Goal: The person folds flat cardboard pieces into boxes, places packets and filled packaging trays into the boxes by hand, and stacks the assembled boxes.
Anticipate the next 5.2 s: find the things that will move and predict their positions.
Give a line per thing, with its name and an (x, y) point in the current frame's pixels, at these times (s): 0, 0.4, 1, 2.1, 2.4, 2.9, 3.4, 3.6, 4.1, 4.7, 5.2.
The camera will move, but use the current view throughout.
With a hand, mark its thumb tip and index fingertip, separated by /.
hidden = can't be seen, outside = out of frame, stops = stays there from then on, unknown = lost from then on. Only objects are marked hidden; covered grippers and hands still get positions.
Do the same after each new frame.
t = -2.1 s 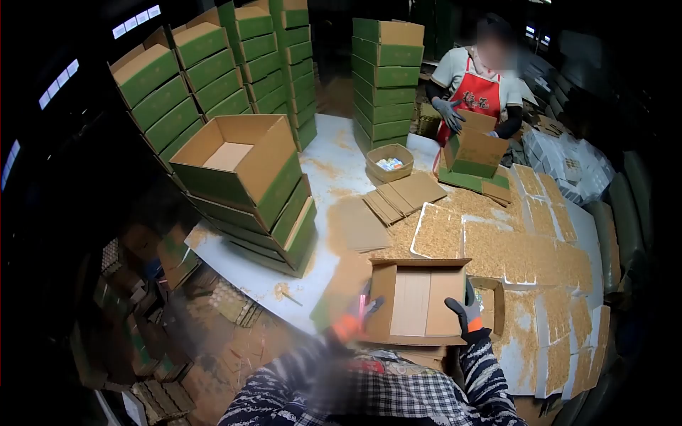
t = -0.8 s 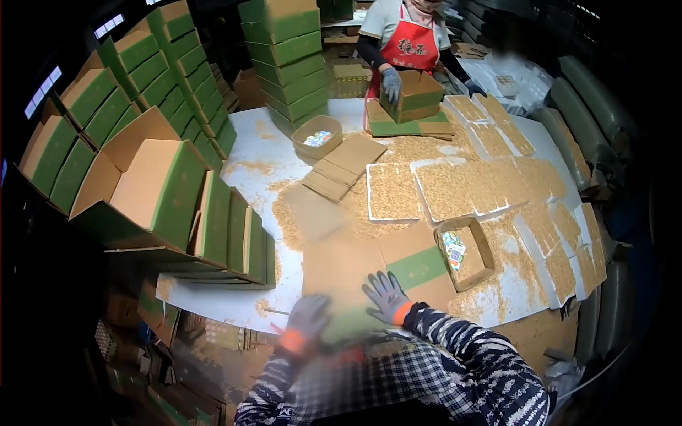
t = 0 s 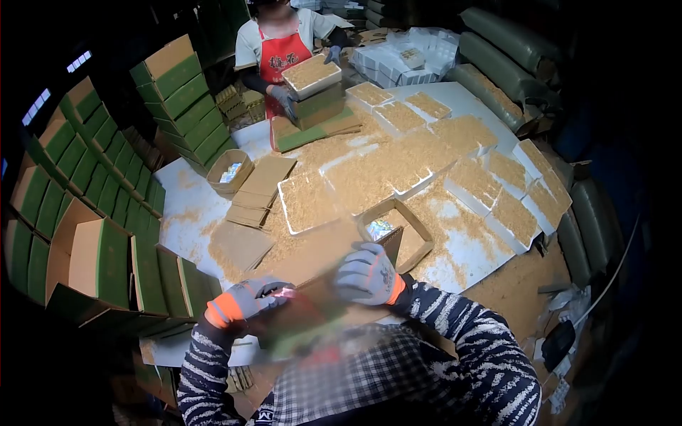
green cardboard box: (320, 279) (308, 280) (324, 275) (309, 284) (332, 271) (311, 287) (319, 282) (326, 277) (317, 301) (319, 285) (325, 277)
white foam tray filled with husks: (514, 218) (514, 218) (514, 218) (514, 218) (515, 219) (473, 272) (477, 254) (459, 219) (322, 278) (323, 286) (328, 282)
brown cardboard insert sheet: (241, 247) (241, 247) (241, 247) (241, 247) (241, 247) (241, 247) (241, 247) (241, 247) (241, 247) (242, 242) (225, 248)
red plastic strap: (281, 293) (253, 311) (236, 321) hidden hidden hidden hidden hidden hidden hidden hidden
left hand: (283, 304)/(289, 285) (250, 251)/(248, 237) (244, 289)/(240, 277) (303, 323)/(311, 310) (310, 290)/(310, 274) (271, 295)/(251, 279) (281, 300)/(257, 278) (286, 287)/(263, 269) (279, 290)/(256, 277) (254, 257)/(228, 255) (223, 267)/(220, 265)
right hand: (339, 289)/(340, 278) (332, 296)/(335, 292) (333, 292)/(311, 272) (410, 250)/(406, 251) (498, 236)/(505, 225) (493, 279)/(511, 281) (497, 267)/(505, 263) (492, 240)/(497, 220) (326, 252)/(338, 217) (327, 255)/(331, 244) (389, 253)/(390, 242)

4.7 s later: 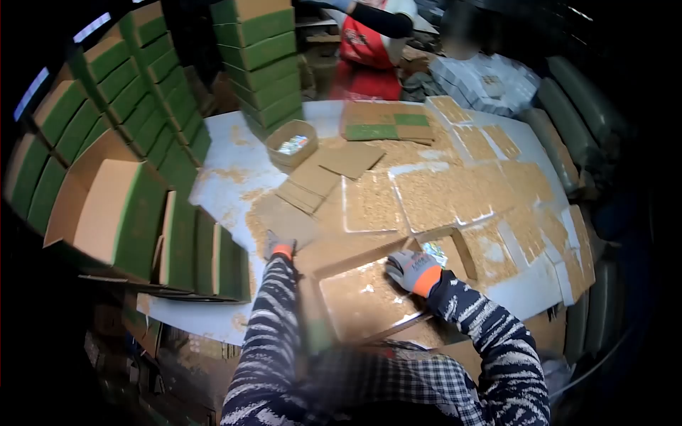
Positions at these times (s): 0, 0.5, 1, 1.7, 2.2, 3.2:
green cardboard box: (368, 298) (375, 291) (375, 291) (380, 297) (373, 309) (156, 87)
brown cardboard insert sheet: (286, 222) (266, 222) (260, 218) (372, 308) (372, 312) (130, 75)
left hand: (294, 241)/(266, 230) (258, 242)/(255, 239) (261, 270)/(249, 249) (374, 344)/(382, 334) (314, 315)/(300, 292) (42, 289)/(32, 291)
right hand: (390, 272)/(395, 261) (431, 278)/(435, 267) (461, 242)/(460, 238) (406, 317)/(390, 312) (435, 255)/(447, 230) (291, 97)/(269, 82)

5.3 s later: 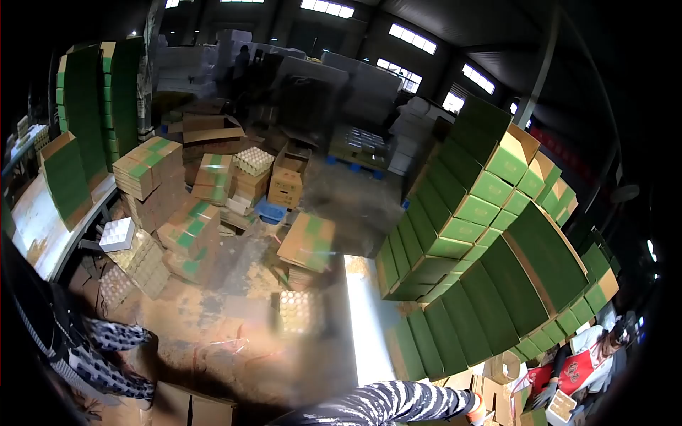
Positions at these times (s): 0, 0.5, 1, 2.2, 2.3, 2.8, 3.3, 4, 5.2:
brown cardboard insert sheet: (457, 386) (457, 386) (457, 386) (457, 386) (457, 386) (457, 386) (457, 386) (456, 386) outside

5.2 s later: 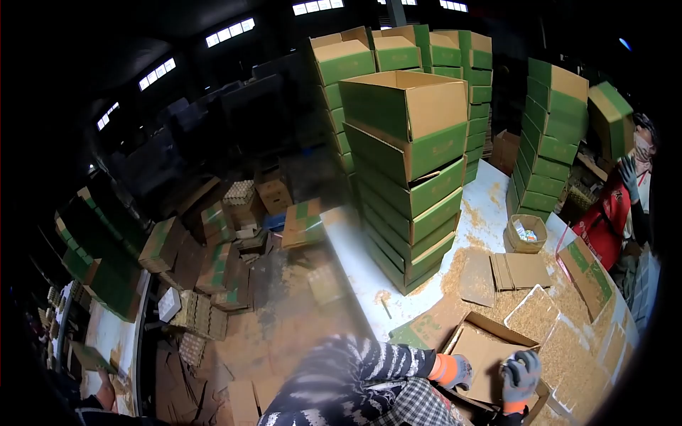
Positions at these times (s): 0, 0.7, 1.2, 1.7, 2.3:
green cardboard box: (490, 362) (482, 362) (536, 254) (415, 42) (408, 93)
brown cardboard insert sheet: (485, 360) (482, 359) (538, 264) hidden hidden
small printed packet: hidden (475, 379) (528, 293) hidden hidden
left hand: (454, 386)/(467, 382) (464, 347)/(454, 325) (431, 236)/(447, 209) (347, 105)/(355, 101) (429, 286)/(441, 266)
right hand: (509, 376)/(514, 367) (502, 375)/(509, 368) (559, 299)/(560, 279) (458, 67)/(454, 69) (479, 309)/(503, 293)

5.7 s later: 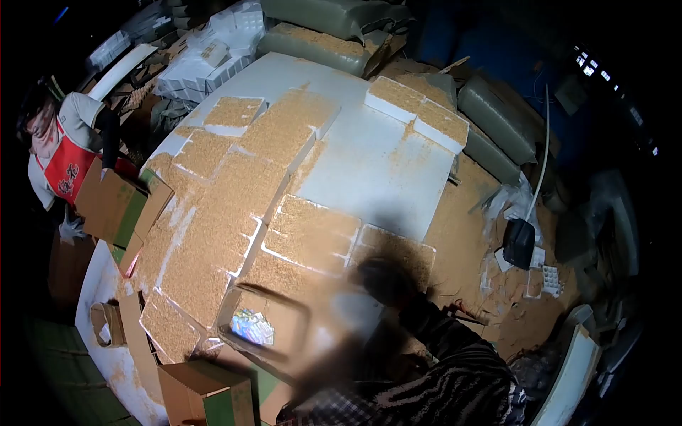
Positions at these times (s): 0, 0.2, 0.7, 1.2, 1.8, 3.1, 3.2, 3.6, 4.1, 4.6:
green cardboard box: (208, 396) (211, 406) outside outside outside outside outside outside outside hidden
white foam tray filled with husks: (394, 261) (379, 294) (358, 314) outside (229, 418) hidden hidden hidden hidden hidden
brown cardboard insert sheet: (162, 396) (162, 396) (162, 396) (162, 396) (165, 381) outside outside (234, 409) (228, 419) hidden
left hand: outside/(180, 424) outside/(179, 425) outside outside/(197, 415) (180, 383)/(175, 388) outside outside outside outside/(213, 425) unknown
right hand: (377, 284)/(379, 260) (420, 284)/(441, 274) (400, 329)/(395, 307) (194, 423)/(173, 384) (232, 397)/(225, 387) outside outside (213, 368)/(190, 351) (216, 425)/(194, 404) unknown

